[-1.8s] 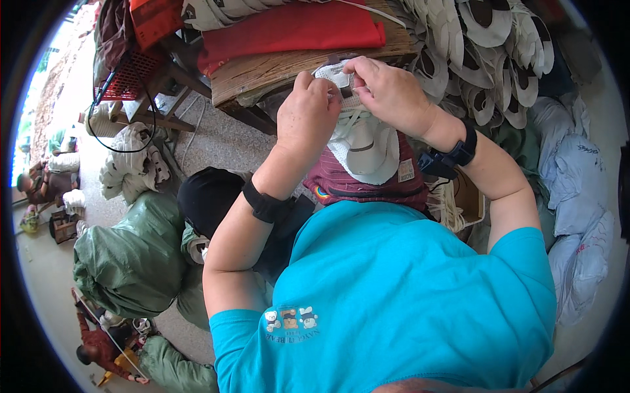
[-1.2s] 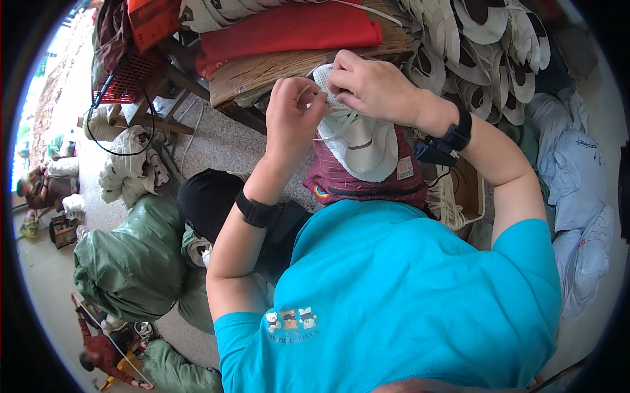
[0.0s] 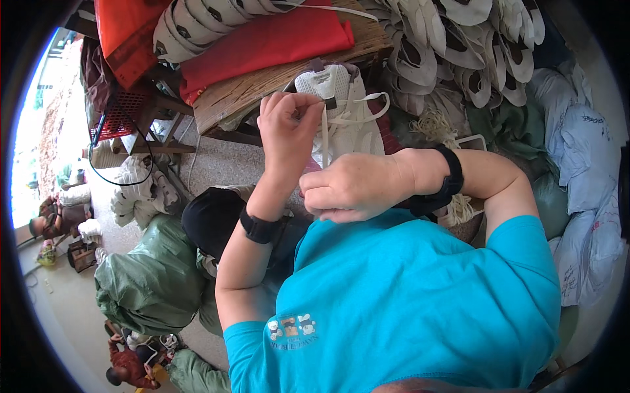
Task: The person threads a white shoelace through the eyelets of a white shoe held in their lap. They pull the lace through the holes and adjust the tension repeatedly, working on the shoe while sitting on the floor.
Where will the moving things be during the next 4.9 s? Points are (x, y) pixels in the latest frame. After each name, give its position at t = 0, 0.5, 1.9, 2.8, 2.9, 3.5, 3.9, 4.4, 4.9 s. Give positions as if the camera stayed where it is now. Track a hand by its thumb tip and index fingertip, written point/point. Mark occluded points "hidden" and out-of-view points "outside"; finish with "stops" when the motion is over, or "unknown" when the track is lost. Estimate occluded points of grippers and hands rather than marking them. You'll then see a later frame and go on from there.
flat white shoelace: (333, 120) (338, 120) (335, 108) (333, 115) (332, 115) (330, 116) (329, 116) (330, 115) (320, 118)
left hand: (319, 109)/(315, 106) (316, 107)/(313, 91) (315, 125)/(301, 113) (318, 141)/(309, 132) (315, 128)/(303, 120) (308, 143)/(314, 132) (305, 138)/(298, 130) (300, 124)/(303, 125) (276, 120)/(277, 111)
right hand: (325, 215)/(325, 209) (346, 93)/(346, 89) (385, 46)/(390, 45) (374, 55)/(369, 45) (353, 82)/(348, 67) (346, 92)/(345, 85) (343, 94)/(346, 87) (347, 80)/(345, 77) (342, 114)/(347, 105)

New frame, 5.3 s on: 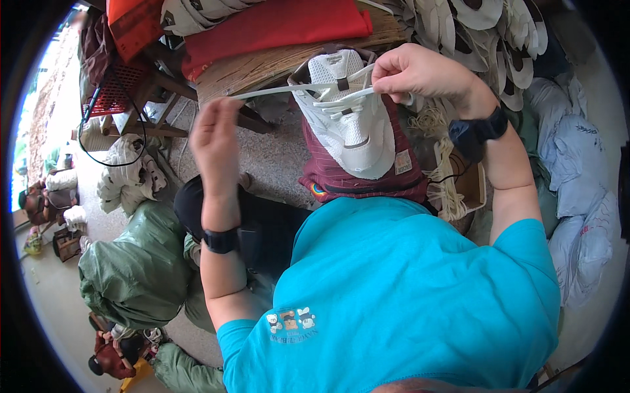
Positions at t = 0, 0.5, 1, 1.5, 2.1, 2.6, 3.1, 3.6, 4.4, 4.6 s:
left hand: (227, 101)/(234, 95) (125, 154)/(131, 150) (139, 139)/(144, 143) (158, 137)/(174, 139) (321, 101)/(310, 93) (292, 109)/(292, 102) (293, 60)/(295, 49) (277, 121)/(276, 108) (249, 53)/(249, 41) (238, 91)/(242, 83)
right hand: (377, 90)/(381, 95) (369, 66)/(368, 62) (366, 70)/(372, 65) (387, 71)/(380, 87) (364, 78)/(367, 101) (379, 70)/(386, 70) (366, 79)/(366, 87) (390, 89)/(385, 96) (358, 69)/(358, 71) (404, 64)/(397, 73)

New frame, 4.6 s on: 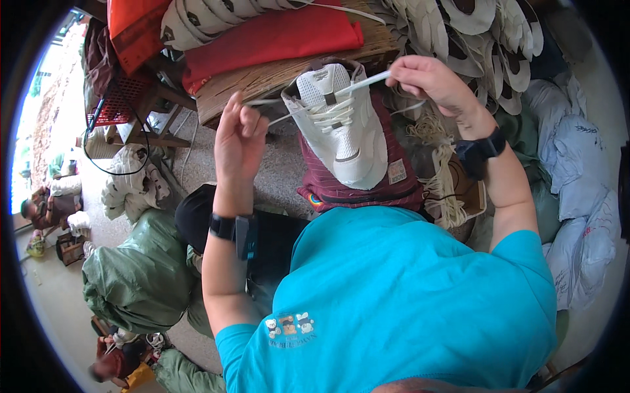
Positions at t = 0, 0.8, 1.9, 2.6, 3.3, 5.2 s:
left hand: (235, 105)/(239, 97) (210, 130)/(209, 120) (299, 112)/(300, 120) (304, 106)/(294, 104) (292, 4)/(299, 6) (290, 110)/(288, 117)
right hand: (395, 74)/(389, 83) (443, 82)/(436, 75) (359, 92)/(351, 75) (356, 88)/(365, 85) (314, 40)/(313, 52) (371, 80)/(361, 72)

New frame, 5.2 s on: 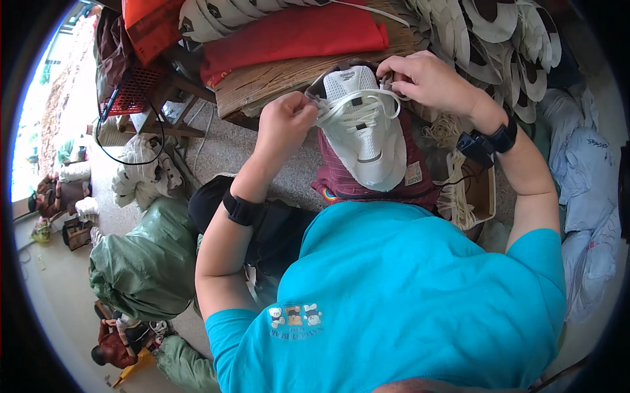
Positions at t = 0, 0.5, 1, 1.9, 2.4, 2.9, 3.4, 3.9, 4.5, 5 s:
white mesh shoe upper: (362, 126) (361, 125) (361, 123) (432, 63) (434, 0) (405, 11) outside outside outside outside
flat white shoelace: (355, 107) (356, 109) (355, 106) (363, 96) outside hidden hidden hidden hidden hidden
white bundling cord: (379, 12) (379, 12) (379, 12) (379, 12) (358, 14) (339, 13) hidden hidden outside outside
left hand: (312, 109)/(310, 115) (319, 98)/(314, 96) (298, 79)/(304, 81) (326, 44)/(344, 32) (351, 18)/(352, 6) (338, 23)/(340, 13) (278, 36)/(276, 24) (328, 7)/outside (321, 10)/(322, 7) (327, 7)/(327, 6)
right hand: (395, 84)/(385, 75) (379, 81)/(387, 81) (378, 48)/(377, 57) (545, 47)/(386, 26) outside (354, 5)/(349, 15) outside (326, 9)/outside outside (375, 7)/(370, 11)

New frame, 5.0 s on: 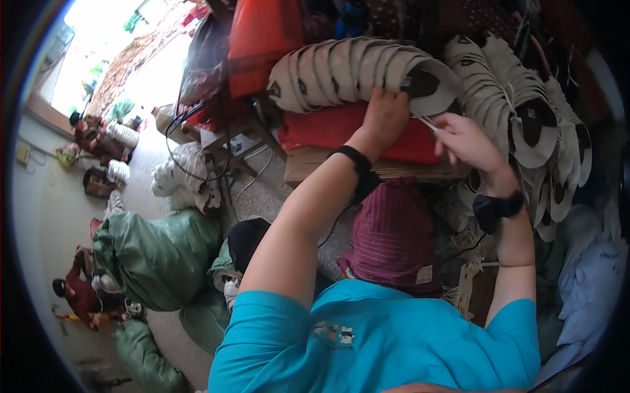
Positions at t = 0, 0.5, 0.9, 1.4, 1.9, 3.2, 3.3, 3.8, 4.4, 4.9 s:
white mesh shoe upper: hidden hidden (235, 303) (240, 300) (245, 299) (168, 295) (169, 292) (308, 225) (390, 231) (391, 228)
white bundling cord: (427, 123) (461, 130) (446, 152) stops
left hand: (399, 113)/(399, 111) (404, 128)/(410, 119) (198, 225)/(200, 222) (251, 300)/(253, 299) (264, 307)/(265, 308) (161, 312)/(163, 298) (158, 310)/(161, 295) (245, 171)/(265, 183) (387, 221)/(360, 173) (380, 209)/(367, 173)
right hand: (437, 129)/(432, 130) (499, 137)/(495, 133) (417, 114)/(422, 98) (390, 95)/(395, 95) (401, 93)/(401, 86) (346, 165)/(331, 154) (339, 174)/(323, 164) (355, 249)/(333, 210) (417, 207)/(425, 181) (407, 195)/(402, 179)

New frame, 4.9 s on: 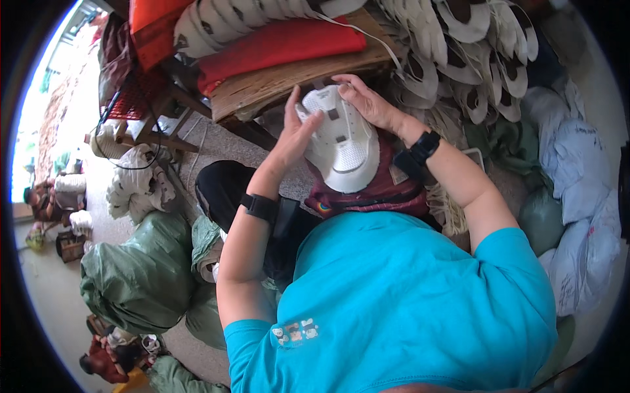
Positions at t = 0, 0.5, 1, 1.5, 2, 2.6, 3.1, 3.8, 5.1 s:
white mesh shoe upper: (340, 136) (318, 139) (332, 133) stops
flat white shoelace: hidden hidden (433, 127) (363, 111) (339, 139) (346, 133) (348, 135) (346, 137) (341, 135)
left hand: (317, 114)/(292, 89) (296, 115)/(278, 93) (323, 129)/(312, 90) (298, 162)/(306, 170) (342, 154)/(345, 159) (334, 158)/(333, 140) (338, 158)/(334, 140) (334, 150)/(331, 141) (270, 148)/(280, 141)
right hand: (339, 90)/(331, 82) (449, 162)/(448, 167) (432, 129)/(425, 133) (432, 71)/(428, 72) (357, 126)/(341, 119) (354, 135)/(356, 129) (348, 137)/(350, 131) (345, 140)/(344, 134) (469, 124)/(465, 118)

